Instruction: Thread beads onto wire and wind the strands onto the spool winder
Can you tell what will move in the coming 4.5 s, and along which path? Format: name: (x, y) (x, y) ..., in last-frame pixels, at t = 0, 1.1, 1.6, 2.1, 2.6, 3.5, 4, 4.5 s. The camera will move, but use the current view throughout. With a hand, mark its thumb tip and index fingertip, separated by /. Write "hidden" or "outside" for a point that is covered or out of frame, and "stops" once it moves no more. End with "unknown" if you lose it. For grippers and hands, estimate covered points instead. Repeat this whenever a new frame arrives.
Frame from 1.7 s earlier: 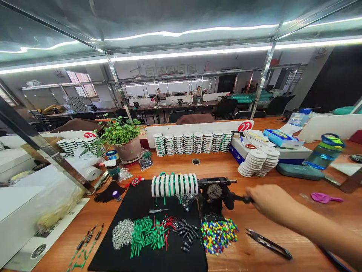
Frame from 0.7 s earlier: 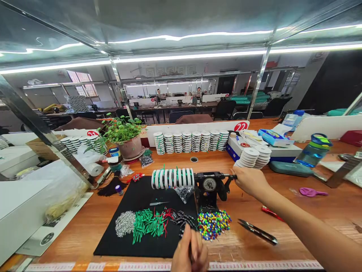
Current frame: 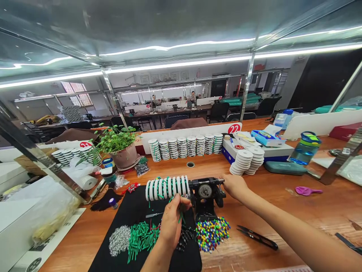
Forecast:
black winder crank handle: (223, 181) (222, 186) (235, 203) stops
thin strand with green beads: (180, 214) (182, 207) (183, 205) (184, 202) (185, 209) (178, 194) (184, 185) (184, 184)
left hand: (181, 195)/(189, 205) (182, 193)/(190, 199) (180, 192)/(191, 192) (178, 192)/(189, 191) (180, 193)/(190, 195) (174, 200)/(177, 198) (181, 181)/(186, 180) (180, 187)/(184, 177)
right hand: (226, 179)/(224, 181) (225, 184)/(222, 185) (226, 178)/(224, 179) (189, 209)/(194, 216) (191, 208)/(194, 216) (182, 175)/(187, 183) (186, 179)/(182, 178) (190, 193)/(183, 187)

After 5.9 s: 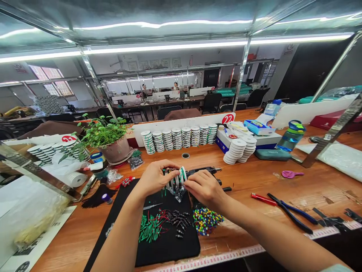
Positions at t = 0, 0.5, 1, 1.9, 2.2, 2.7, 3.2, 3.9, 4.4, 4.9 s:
thin strand with green beads: (183, 175) (187, 177) (188, 177) (191, 176) (190, 177) (189, 177) (190, 178) (187, 178) (186, 177) (182, 178)
left hand: (179, 172)/(182, 170) (182, 172)/(184, 171) (185, 173)/(187, 171) (187, 173)/(188, 170) (187, 173)/(188, 170) (186, 173)/(187, 170) (186, 174)/(187, 170) (182, 174)/(184, 172) (182, 176)/(184, 171) (176, 180)/(181, 170)
right hand: (188, 187)/(186, 187) (196, 242)/(191, 240) (209, 243)/(203, 242) outside outside outside outside outside (209, 225)/(206, 224) (198, 197)/(197, 198)

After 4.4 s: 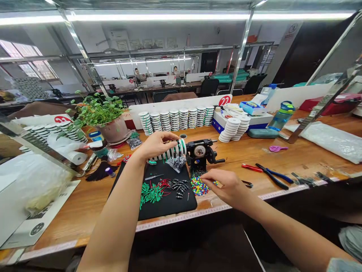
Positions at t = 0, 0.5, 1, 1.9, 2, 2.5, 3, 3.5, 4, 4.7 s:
thin strand with green beads: (182, 146) (179, 147) (177, 143) (179, 146) (179, 145) (180, 143) (179, 145) (178, 144) (177, 142) (176, 142)
right hand: (203, 181)/(200, 182) (193, 161)/(192, 163) (179, 159)/(171, 159) (186, 169)/(182, 171) (187, 171)/(183, 171) (218, 181)/(218, 182) (216, 178)/(215, 181) (181, 146)/(180, 148) (176, 145)/(179, 148) (174, 143)/(179, 147)

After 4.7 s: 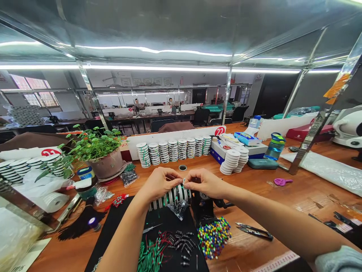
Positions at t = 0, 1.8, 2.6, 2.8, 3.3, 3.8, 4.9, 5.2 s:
right hand: (183, 186)/(188, 189) (187, 190)/(181, 183) (190, 148)/(190, 152) (189, 166)/(187, 169) (193, 205)/(187, 202) (187, 192)/(182, 189) (235, 219)/(233, 222) (235, 232)/(233, 234)

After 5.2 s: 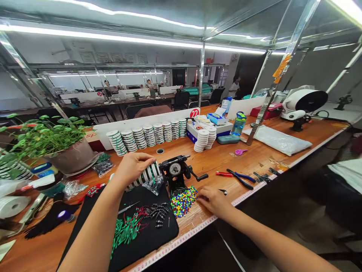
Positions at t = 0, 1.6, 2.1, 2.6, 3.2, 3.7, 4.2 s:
thin strand with green beads: hidden hidden hidden hidden (151, 185) (151, 180) (151, 175)

